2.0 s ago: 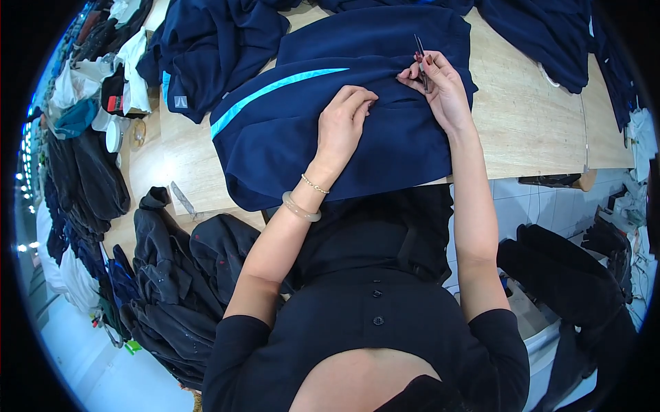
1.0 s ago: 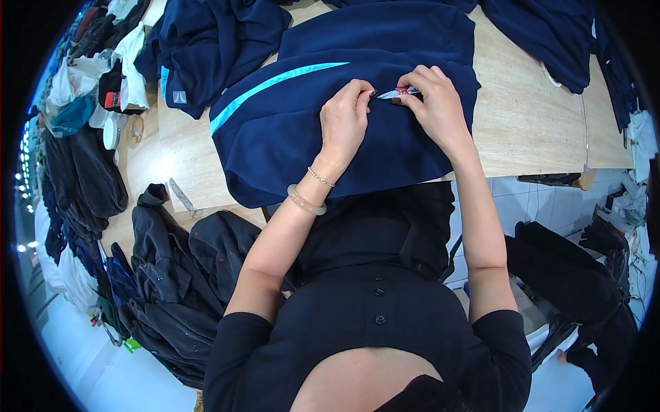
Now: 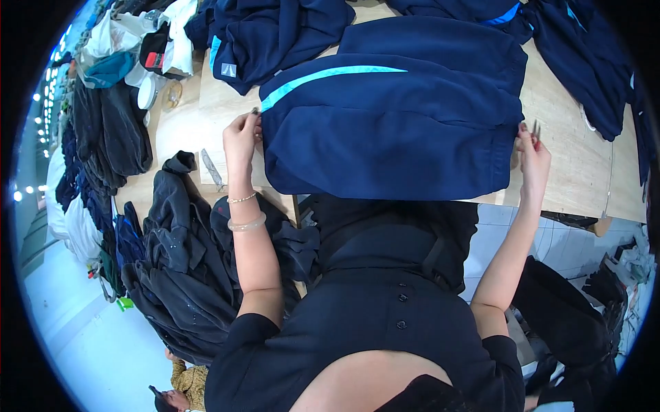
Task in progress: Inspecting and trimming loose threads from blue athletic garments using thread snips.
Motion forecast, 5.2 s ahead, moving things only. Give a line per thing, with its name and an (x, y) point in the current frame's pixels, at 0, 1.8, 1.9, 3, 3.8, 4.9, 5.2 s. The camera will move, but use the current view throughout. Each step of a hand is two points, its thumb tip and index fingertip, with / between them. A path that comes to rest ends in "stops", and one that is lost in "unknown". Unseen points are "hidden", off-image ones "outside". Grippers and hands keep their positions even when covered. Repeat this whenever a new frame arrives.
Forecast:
navy shorts with light blue stripes: (392, 118) (446, 108) (447, 109) (437, 108) (438, 112) (461, 102) (462, 100)
red-handled thread snips: (535, 138) (585, 138) (583, 139) (542, 162) (556, 176) (516, 160) (500, 159)
left hand: (253, 113)/(258, 117) (384, 123)/(382, 108) (384, 119)/(380, 107) (347, 126)/(357, 124) (388, 149)/(393, 143) (425, 121)/(438, 116) (425, 119)/(441, 113)
right hand: (519, 127)/(516, 137) (563, 119)/(567, 126) (561, 120)/(565, 127) (531, 171)/(527, 155) (536, 174)/(534, 172) (515, 168)/(502, 154) (491, 163)/(507, 147)

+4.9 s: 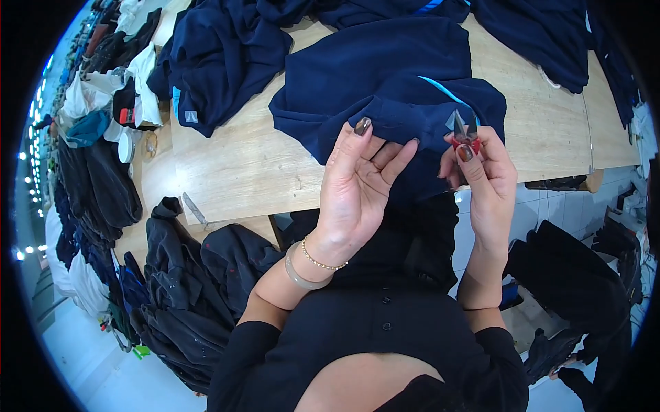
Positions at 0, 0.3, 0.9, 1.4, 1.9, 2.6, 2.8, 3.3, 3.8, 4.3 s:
red-handled thread snips: (465, 139) (450, 143) (445, 132) (449, 132) (467, 147) (478, 138) (468, 136) (461, 114) (488, 108) (450, 116)
left hand: (359, 126)/(373, 118) (359, 124)/(375, 114) (367, 122)/(380, 116) (366, 119)/(393, 109) (369, 117)/(390, 106) (365, 106)/(373, 114) (366, 105)/(375, 114) (365, 104)/(373, 120) (363, 109)/(373, 108) (365, 112)/(354, 91)
right hand: (465, 147)/(450, 137) (442, 149)/(453, 129) (433, 138)/(450, 124) (437, 138)/(457, 127) (427, 133)/(444, 105) (434, 117)/(439, 101) (417, 116)/(418, 105) (460, 123)/(466, 97) (440, 135)/(464, 94) (428, 120)/(420, 115)

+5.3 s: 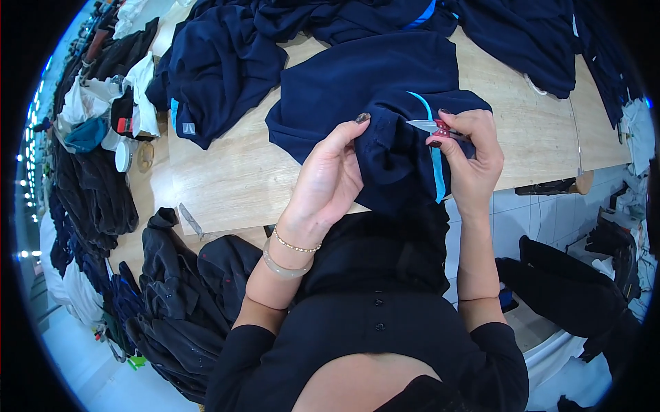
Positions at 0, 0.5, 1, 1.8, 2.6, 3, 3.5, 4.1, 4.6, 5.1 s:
navy shorts with light blue stripes: (382, 105) (381, 106) (379, 106) (380, 106) (381, 106) (383, 117) (376, 118) (373, 104) (396, 108) (367, 79)
red-handled thread snips: (437, 128) (420, 126) (419, 128) (420, 122) (416, 122) (471, 136) (491, 106) (510, 54) (545, 158) (570, 46)
left hand: (358, 120)/(374, 120) (360, 122)/(375, 120) (357, 116)/(376, 114) (358, 115)/(375, 113) (362, 115)/(379, 113) (287, 94)/(295, 89) (256, 88)/(261, 81) (254, 75)/(248, 61) (193, 92)/(200, 82) (147, 9)/outside
right hand: (427, 138)/(439, 118) (413, 136)/(427, 115) (411, 137)/(426, 115) (413, 132)/(427, 116) (413, 128)/(423, 116) (462, 130)/(466, 143) (484, 111)/(477, 102) (495, 60)/(484, 54) (529, 154)/(527, 151) (559, 42)/(559, 43)

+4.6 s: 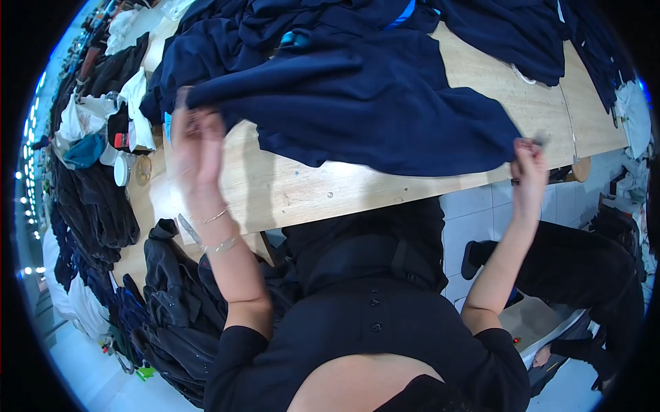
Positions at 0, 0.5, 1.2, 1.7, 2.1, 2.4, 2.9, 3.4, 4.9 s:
navy shorts with light blue stripes: (376, 108) (348, 80) (374, 110) (369, 103) stops
red-handled thread snips: (536, 146) (553, 28) (506, 136) (476, 123) (475, 129) (473, 135) (469, 139) (452, 146) (468, 117)
left hand: (179, 109)/(185, 99) (130, 30)/(145, 17) (229, 189)/(226, 178) (278, 130)/(277, 114) (430, 141)/(425, 125) (412, 121)/(419, 123) (410, 111)/(415, 114) (416, 115)/(418, 117) (413, 145)/(416, 147)
right hand: (519, 143)/(518, 140) (542, 26)/(542, 27) (483, 134)/(482, 136) (459, 119)/(451, 120) (457, 129)/(449, 129) (452, 132)/(446, 134) (460, 147)/(470, 131) (448, 152)/(466, 151) (458, 127)/(452, 131)

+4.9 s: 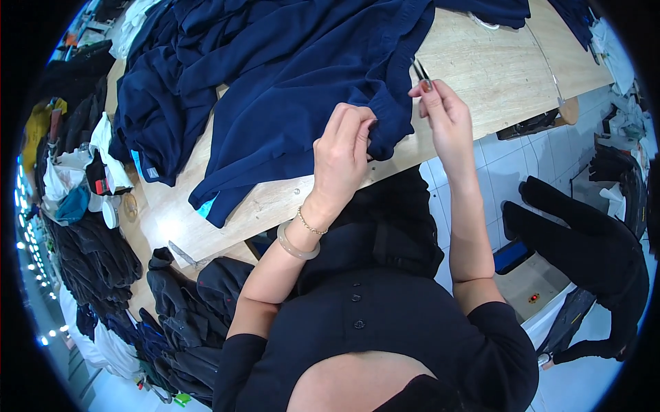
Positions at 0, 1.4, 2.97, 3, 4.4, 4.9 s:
red-handled thread snips: (423, 77) (458, 115) (425, 84) (427, 84) (348, 109) (471, 96)
left hand: (366, 121)/(370, 122) (284, 137)/(282, 124) (337, 120)/(331, 117) (334, 120)/(329, 116) (322, 109)/(323, 110) (180, 206)/(189, 206)
right hand: (413, 91)/(409, 96) (440, 113)/(440, 115) (421, 87)/(426, 84) (421, 86)/(425, 84) (356, 108)/(351, 100) (453, 99)/(452, 99)

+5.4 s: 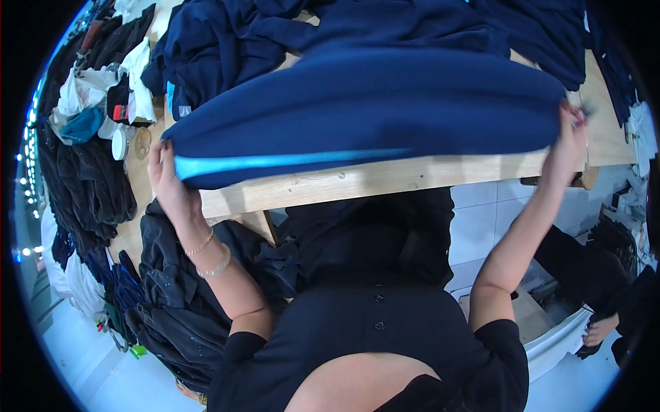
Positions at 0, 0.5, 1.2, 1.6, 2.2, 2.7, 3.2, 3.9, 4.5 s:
navy shorts with light blue stripes: (376, 93) (370, 83) (380, 71) (406, 64) (406, 66) (404, 76) (405, 77) (405, 69) (404, 68)
red-handled thread snips: (581, 115) (520, 84) (408, 88) (544, 72) (537, 101) (512, 123) (516, 131) (494, 138) (476, 154)
left hand: (169, 143)/(172, 135) (218, 109)/(223, 110) (322, 75)/(332, 62) (316, 130)/(313, 120) (310, 99)/(314, 93) (313, 127)/(316, 114) (331, 128)/(336, 120) (298, 101)/(308, 97) (293, 83)/(301, 72)
right hand: (559, 102)/(558, 104) (504, 78)/(503, 83) (380, 83)/(373, 62) (516, 61)/(512, 61) (519, 103)/(515, 100) (500, 130)/(492, 124) (502, 137)/(494, 127) (486, 143)/(479, 137) (470, 159)/(461, 155)

